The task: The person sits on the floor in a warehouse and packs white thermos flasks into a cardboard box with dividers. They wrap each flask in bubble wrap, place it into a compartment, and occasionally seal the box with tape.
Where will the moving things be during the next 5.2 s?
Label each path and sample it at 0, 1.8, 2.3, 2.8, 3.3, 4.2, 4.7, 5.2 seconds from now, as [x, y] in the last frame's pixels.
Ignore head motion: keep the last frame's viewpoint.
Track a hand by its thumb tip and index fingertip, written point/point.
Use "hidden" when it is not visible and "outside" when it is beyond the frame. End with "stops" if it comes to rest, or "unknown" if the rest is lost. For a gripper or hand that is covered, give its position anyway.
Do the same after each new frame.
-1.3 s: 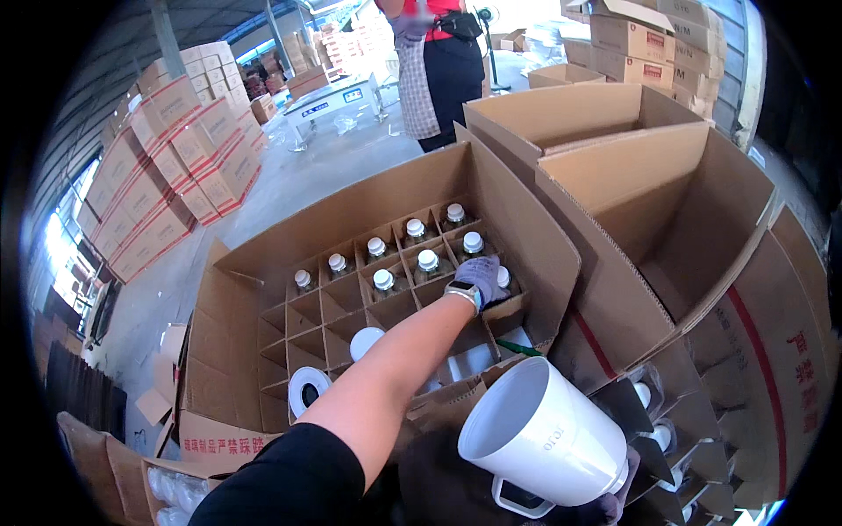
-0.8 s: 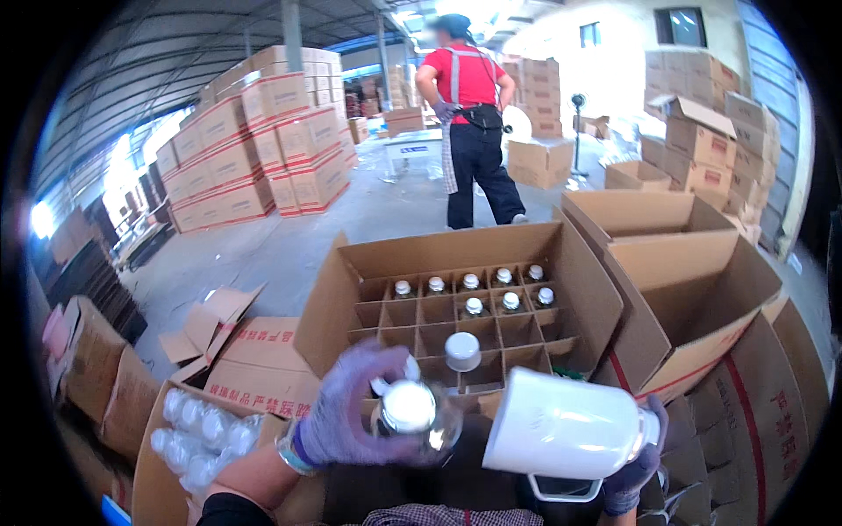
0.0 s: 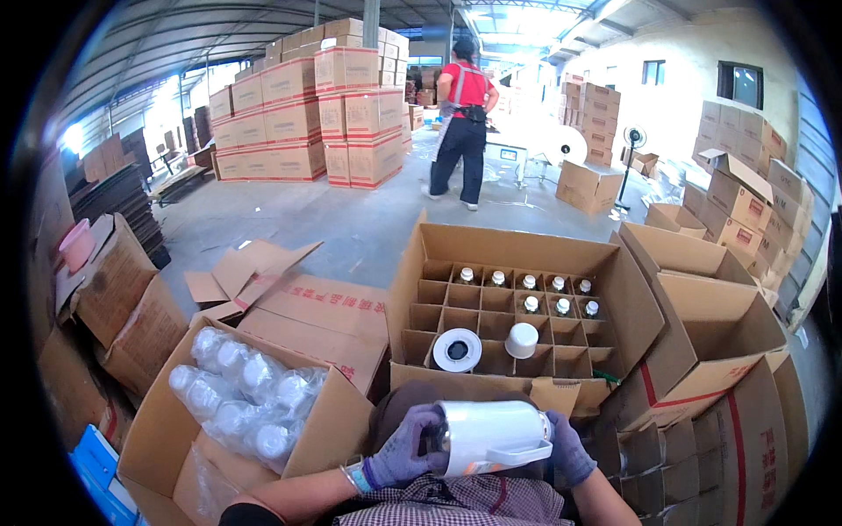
white thermos shell with handle: [493, 438] [398, 417] [414, 375] [442, 369] [467, 424] [457, 440] stops
silver glass flask liner: [438, 437] [461, 431] [463, 423] [465, 414] [468, 403] hidden hidden hidden
white thermos cup cap: [522, 339] hidden [487, 381] [528, 411] hidden hidden hidden hidden
left hand: [446, 459]/[439, 420] [352, 415]/[372, 405] [366, 393]/[370, 375] [396, 407]/[397, 388] [437, 440]/[440, 423] [364, 301]/[324, 256] [313, 198]/[261, 134] [307, 236]/[252, 196]
right hand: [547, 418]/[534, 416] [501, 356]/[494, 331] [482, 409]/[484, 374] [528, 419]/[524, 387] [516, 422]/[531, 389] [479, 409]/[475, 400] stops

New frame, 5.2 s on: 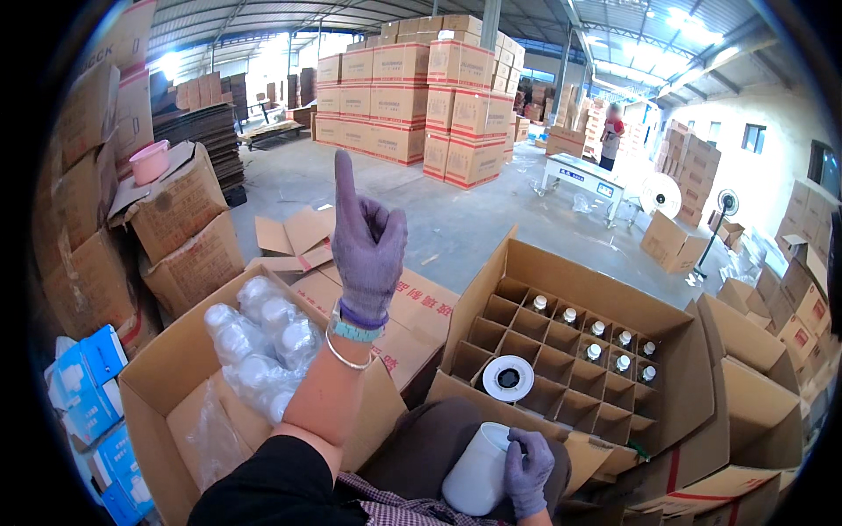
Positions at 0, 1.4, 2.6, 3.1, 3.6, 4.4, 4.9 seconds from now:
silver glass flask liner: hidden hidden [501, 446] [518, 463] [518, 463] hidden hidden
white round base with black center: [508, 379] [508, 379] [506, 375] [516, 362] [535, 390] [505, 437] [500, 438]
left hand: [395, 219]/[345, 160] [482, 318]/[487, 272] [507, 392]/[504, 352] [513, 360]/[513, 360] [528, 437]/[539, 380] [495, 449]/[507, 433] [491, 456]/[503, 444]
right hand: [514, 444]/[513, 435] [509, 445]/[510, 436] [497, 456]/[500, 453] [544, 422]/[548, 406] [532, 397]/[544, 371] [526, 446]/[515, 428] [524, 447]/[508, 442]

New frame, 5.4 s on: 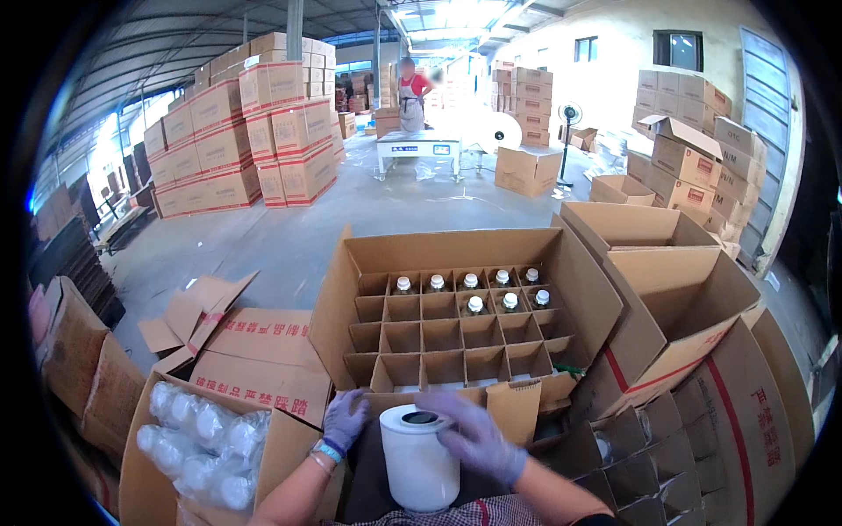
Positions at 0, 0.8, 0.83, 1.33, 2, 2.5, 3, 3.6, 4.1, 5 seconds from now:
white thermos shell with handle: [421, 467] [424, 504] [410, 511] [405, 513] [415, 488] [430, 508] [450, 490] [434, 505] [447, 496] [421, 465]
white round base with black center: [417, 419] [431, 443] [432, 444] [443, 462] [415, 447] [433, 491] [476, 459] [450, 477] [468, 466] [422, 424]
green-handled pliers: [570, 371] [570, 371] [570, 371] [570, 371] [574, 366] [490, 489] [499, 448] [476, 458] [466, 444] [549, 386]
left hand: [370, 405]/[366, 396] [411, 498]/[423, 459] [404, 499]/[424, 461] [385, 507]/[392, 476] [381, 482]/[386, 469] [394, 482]/[418, 465] outside/[423, 475] [401, 491]/[419, 467] [422, 497]/[422, 462] [233, 499]/[230, 517]
right hand: [438, 443]/[423, 418] [447, 508]/[398, 474] [454, 517]/[391, 500] outside/[366, 512] [569, 367]/[577, 360] [492, 491]/[476, 484] [477, 444]/[484, 454] [495, 457]/[466, 464] [462, 461]/[466, 449] [564, 347]/[573, 330]

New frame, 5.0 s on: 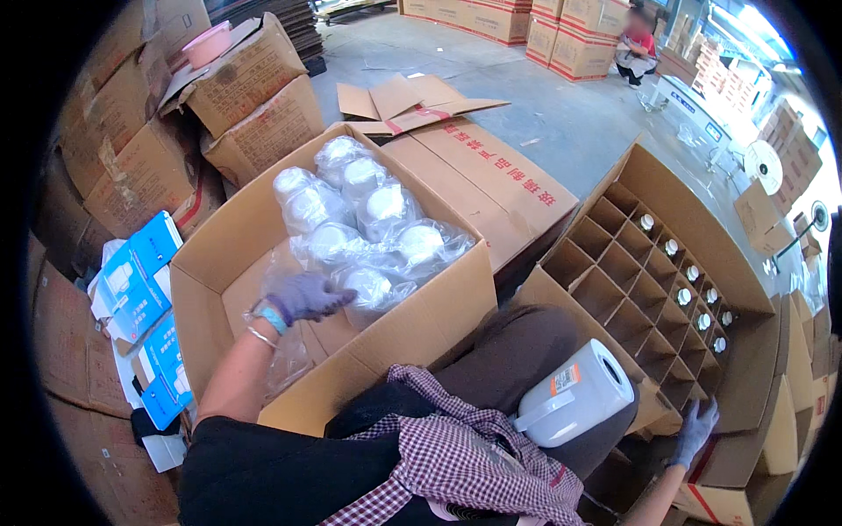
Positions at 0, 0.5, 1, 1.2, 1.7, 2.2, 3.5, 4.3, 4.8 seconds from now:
white thermos shell with handle: [568, 400] [568, 400] [568, 400] [568, 400] [554, 405] [693, 433] hidden hidden hidden
white round base with black center: [610, 372] [610, 372] [610, 372] [610, 372] [584, 384] [739, 429] hidden hidden hidden
clear plastic bag: [283, 322] [655, 189] [705, 298] [643, 283] [577, 395] [721, 477] hidden hidden hidden
white thermos shell with handle: [358, 300] [358, 300] [358, 300] [358, 300] [358, 300] hidden [334, 285] [419, 233] [521, 224]
white thermos cup cap: [366, 287] [366, 287] [366, 287] [366, 287] [366, 287] hidden [359, 293] [544, 345] [657, 360]
left hand: [348, 287]/[326, 299] [497, 10]/[551, 18] [660, 250]/[660, 223] [594, 235]/[598, 219] [512, 406]/[530, 384] [633, 435]/[650, 414] [317, 282]/[314, 292] [317, 211]/[348, 198] [444, 188]/[459, 189]
right hand: [697, 400]/[711, 395] [557, 387]/[620, 305] [687, 312]/[684, 305] [647, 327]/[653, 322] [545, 449]/[552, 439] [588, 464]/[647, 480] [364, 317]/[367, 280] [501, 356]/[522, 312] [670, 333]/[698, 325]

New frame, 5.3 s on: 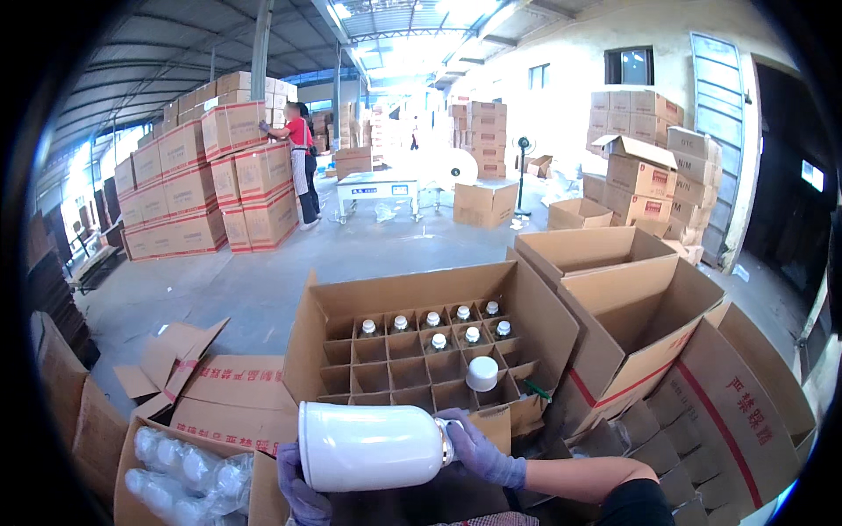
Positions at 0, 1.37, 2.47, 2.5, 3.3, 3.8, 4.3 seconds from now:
white thermos shell with handle: [374, 447] [384, 463] [529, 397] [529, 400] [551, 405] [430, 486] [434, 496]
white round base with black center: [304, 447] [313, 464] [374, 403] stops
silver glass flask liner: [438, 343] [438, 343] [438, 343] [438, 343] [434, 316] [377, 524] [385, 508]
left hand: [297, 473]/[310, 460] [349, 488]/[331, 440] [386, 425]/[364, 387] [382, 423]/[364, 386] [427, 328]/[419, 303] outside/[367, 462] [410, 522]/[391, 482]
right hand: [442, 430]/[431, 419] [450, 440]/[447, 417] [589, 412]/[596, 391] [590, 413]/[597, 393] [619, 410]/[615, 399] [485, 439]/[469, 424] [481, 458]/[474, 456]

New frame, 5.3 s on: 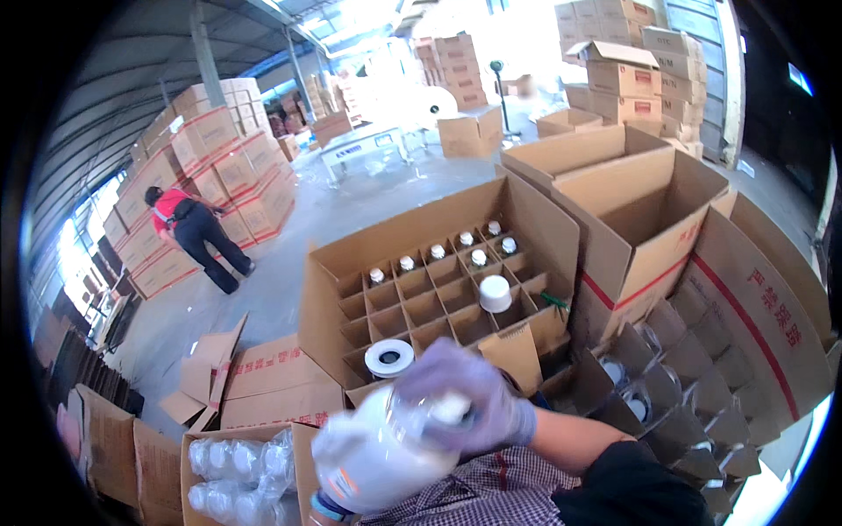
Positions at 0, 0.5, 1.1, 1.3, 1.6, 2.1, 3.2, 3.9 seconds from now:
white thermos shell with handle: [382, 454] [336, 389] [361, 398] [366, 414] [350, 401] [421, 426] [416, 434] [416, 434]
white thermos cup cap: [495, 293] [476, 324] [441, 378] [451, 412] [447, 395] hidden hidden hidden
white round base with black center: [389, 358] [389, 358] [389, 358] [389, 358] [389, 358] [384, 364] [357, 356] [359, 348]
silver glass flask liner: [450, 409] [393, 363] hidden hidden hidden [421, 407] [407, 413] [407, 413]
left hand: [414, 460]/[377, 408] [303, 420]/[310, 406] [345, 453]/[327, 438] [352, 465]/[334, 444] [330, 443]/[318, 418] [447, 426]/[429, 417] [381, 371]/[376, 355] [376, 372]/[368, 347]
right hand: [423, 431]/[407, 396] [461, 308]/[456, 288] [430, 369]/[416, 369] [451, 383]/[422, 391] [455, 405]/[442, 405] [397, 387]/[384, 356] [369, 343]/[365, 329] [381, 361]/[374, 319]

